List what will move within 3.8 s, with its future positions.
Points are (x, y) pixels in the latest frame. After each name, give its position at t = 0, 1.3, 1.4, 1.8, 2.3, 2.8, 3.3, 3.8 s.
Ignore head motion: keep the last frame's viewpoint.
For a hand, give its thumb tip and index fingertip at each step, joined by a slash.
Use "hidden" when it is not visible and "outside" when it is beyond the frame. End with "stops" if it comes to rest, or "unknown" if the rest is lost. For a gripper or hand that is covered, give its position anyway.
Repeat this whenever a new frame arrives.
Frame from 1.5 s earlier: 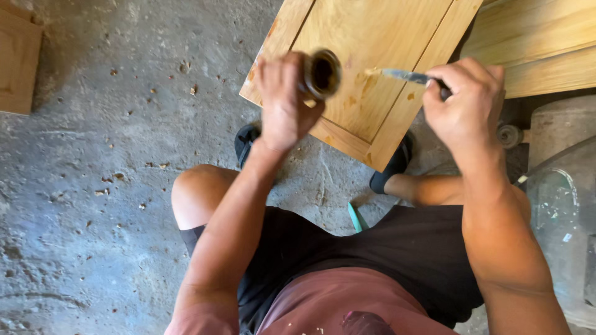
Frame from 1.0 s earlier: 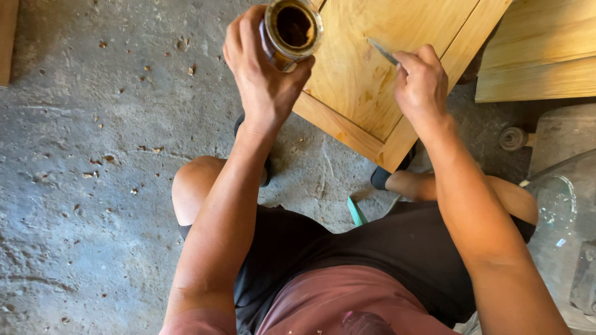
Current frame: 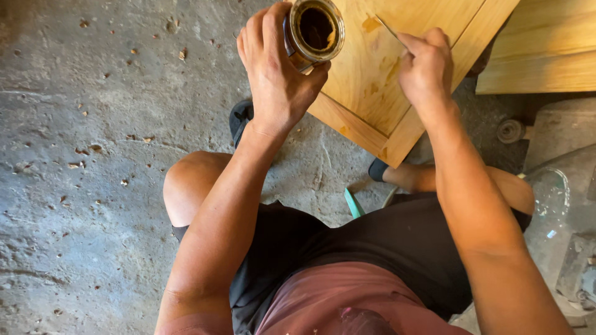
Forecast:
small open can of wood filler: (312, 34) (296, 2) (297, 0) (297, 2) (300, 1) outside (297, 2) (314, 11)
thin metal knife: (391, 32) (367, 4) (347, 35) outside outside (384, 9) (372, 10) (352, 12)
left hand: (320, 62)/(290, 7) (306, 28)/outside (305, 30)/outside (303, 30)/outside (306, 28)/outside (306, 26)/outside (304, 30)/outside (309, 36)/outside
right hand: (408, 56)/(399, 40) (389, 21)/(373, 8) (373, 44)/(357, 29) (398, 6)/outside outside (390, 16)/(379, 4) outside (393, 18)/(377, 15)

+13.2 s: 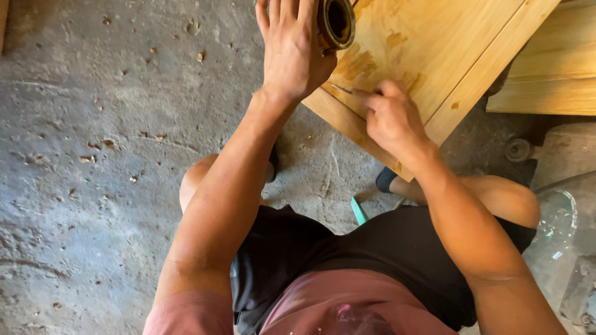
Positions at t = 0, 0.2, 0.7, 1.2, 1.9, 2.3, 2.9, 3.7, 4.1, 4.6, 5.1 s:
small open can of wood filler: (333, 24) (341, 47) (348, 53) (330, 26) (338, 26) (335, 18) (332, 15) (344, 24) (360, 50) (403, 145) (490, 152)
thin metal knife: (354, 92) (406, 65) (427, 70) (401, 63) (401, 67) (400, 51) (390, 16) outside (489, 97) (423, 126) (531, 114)
light wooden cabinet door with filler patches: (419, 51) (419, 51) (419, 51) (419, 51) (419, 51) (419, 51) (419, 51) (419, 51) (419, 51) (419, 51) (388, 84)
left hand: (323, 43)/outside (330, 64)/(334, 13) (336, 67)/(344, 22) (324, 49)/outside (330, 51)/outside (328, 46)/outside (328, 44)/outside (331, 47)/outside (355, 77)/(354, 25) (405, 167)/(395, 127) (383, 174)/(358, 166)
right hand: (381, 102)/(363, 87) (421, 81)/(412, 72) (440, 78)/(440, 72) (424, 86)/(414, 67) (410, 85)/(400, 69) (409, 81)/(399, 64) (413, 23)/(403, 8) (466, 5)/outside (494, 104)/(494, 93) (403, 160)/(429, 133) (474, 155)/(515, 138)

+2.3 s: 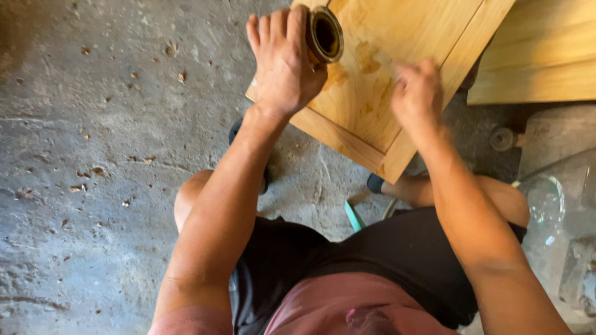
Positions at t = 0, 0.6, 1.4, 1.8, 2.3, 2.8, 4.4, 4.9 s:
small open can of wood filler: (321, 37) (318, 35) (330, 42) (347, 65) (397, 153) (482, 154) (490, 128) (495, 115)
thin metal knife: (387, 61) (375, 29) outside (476, 101) (415, 134) (519, 115) hidden (532, 83)
light wooden cabinet door with filler patches: (391, 58) (391, 58) (391, 58) (391, 58) (391, 58) (377, 93) (350, 94) (350, 94)
teal plastic stool: (354, 217) (354, 217) (354, 217) (354, 217) (354, 217) (354, 217) (354, 217) (360, 204)
left hand: (316, 63)/(305, 13) (317, 61)/(300, 6) (319, 64)/(313, 15) (344, 91)/(340, 43) (401, 174)/(388, 136) (381, 181)/(356, 174) (360, 181)/(367, 162) (365, 221)/(347, 233)
right hand: (398, 89)/(388, 74) (398, 34)/(386, 20) (447, 14)/outside (481, 107)/(481, 97) (398, 168)/(422, 140) (467, 158)/(506, 139) (494, 122)/(523, 105) (482, 119)/(532, 104)

